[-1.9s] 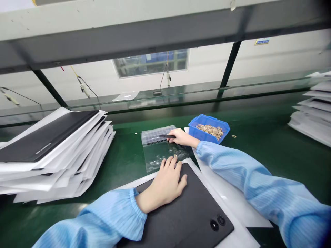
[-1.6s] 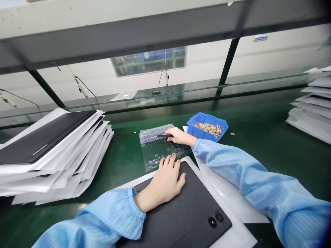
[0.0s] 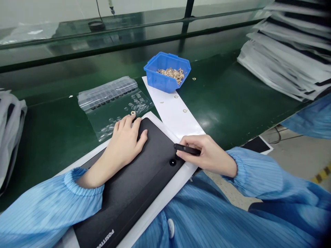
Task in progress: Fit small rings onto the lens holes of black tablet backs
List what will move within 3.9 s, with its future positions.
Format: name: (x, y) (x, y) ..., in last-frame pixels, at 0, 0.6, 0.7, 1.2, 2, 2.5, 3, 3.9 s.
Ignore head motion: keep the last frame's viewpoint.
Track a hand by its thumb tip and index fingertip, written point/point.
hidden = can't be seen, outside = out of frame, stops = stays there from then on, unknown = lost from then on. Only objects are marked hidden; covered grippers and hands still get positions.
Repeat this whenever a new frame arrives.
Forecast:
black tweezers: (187, 149) (208, 147) (217, 144) (216, 149) (213, 144) (207, 142) (207, 142) (216, 128)
left hand: (145, 131)/(141, 120) (171, 170)/(182, 159) (171, 169)/(182, 159) (170, 170)/(180, 160) (169, 169)/(180, 160) (170, 169)/(180, 160) (170, 169)/(180, 161) (171, 171)/(182, 162)
right hand: (180, 153)/(183, 158) (210, 133)/(193, 149) (199, 138)/(191, 149) (187, 149)/(191, 153) (185, 149)/(189, 154) (185, 147)/(187, 151) (186, 150)/(186, 148) (195, 135)/(194, 135)

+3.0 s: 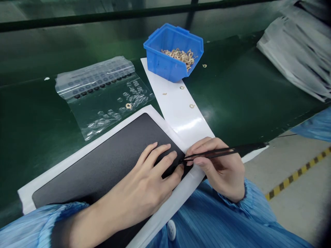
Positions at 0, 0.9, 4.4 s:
black tweezers: (222, 152) (242, 140) (214, 66)
right hand: (193, 158)/(193, 157) (209, 144)/(208, 145) (194, 57)/(195, 75)

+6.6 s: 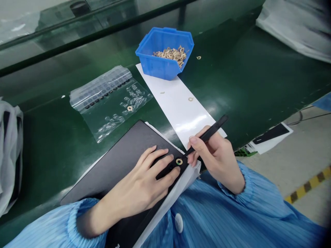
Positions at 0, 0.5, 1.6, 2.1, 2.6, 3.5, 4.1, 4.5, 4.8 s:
black tweezers: (207, 135) (208, 136) (219, 150) (283, 16) (181, 2) (98, 65) (84, 98) (85, 93) (84, 89)
small tan ring: (179, 161) (179, 162) (179, 163) (189, 93) hidden hidden hidden hidden hidden
left hand: (168, 181)/(179, 170) (168, 179)/(177, 167) (168, 173)/(175, 163) (168, 173)/(176, 162) (171, 176)/(175, 164) (127, 121)/(118, 111) (125, 120)/(118, 111) (125, 120)/(115, 110) (126, 120)/(115, 109)
right hand: (189, 138)/(193, 143) (188, 141)/(192, 146) (193, 154)/(196, 155) (216, 54)/(211, 65) (172, 19)/(169, 16) (103, 73)/(108, 75) (82, 106)/(82, 99) (87, 102)/(87, 96) unknown

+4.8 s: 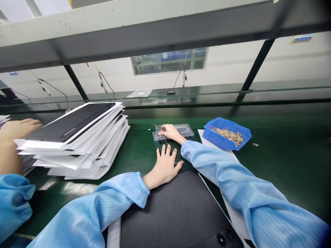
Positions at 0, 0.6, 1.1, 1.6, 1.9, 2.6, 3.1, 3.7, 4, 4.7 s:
black tweezers: (161, 129) (162, 126) (163, 123) (161, 136) (162, 134) (166, 119) (165, 131) (163, 137) (163, 137) (158, 132)
left hand: (182, 161)/(176, 149) (183, 161)/(176, 149) (183, 162)/(176, 148) (182, 161)/(176, 148) (182, 161)/(176, 149) (182, 161)/(176, 147) (182, 161)/(176, 148) (182, 161)/(177, 148) (180, 159)/(174, 147) (175, 154)/(169, 145)

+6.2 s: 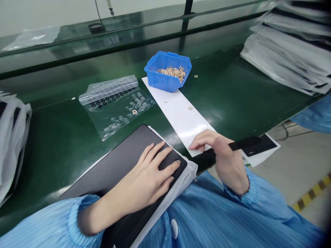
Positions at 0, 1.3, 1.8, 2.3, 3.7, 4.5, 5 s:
black tweezers: (233, 146) (212, 153) (212, 154) (212, 150) (207, 148) (210, 149) (211, 149)
left hand: (168, 174)/(178, 163) (169, 175)/(178, 168) (169, 175)/(178, 168) (169, 175)/(178, 168) (171, 174)/(171, 166) stops
right hand: (212, 138)/(191, 153) (184, 157)/(190, 162) (184, 155)/(190, 161) (183, 157)/(190, 162) (184, 157)/(184, 155) stops

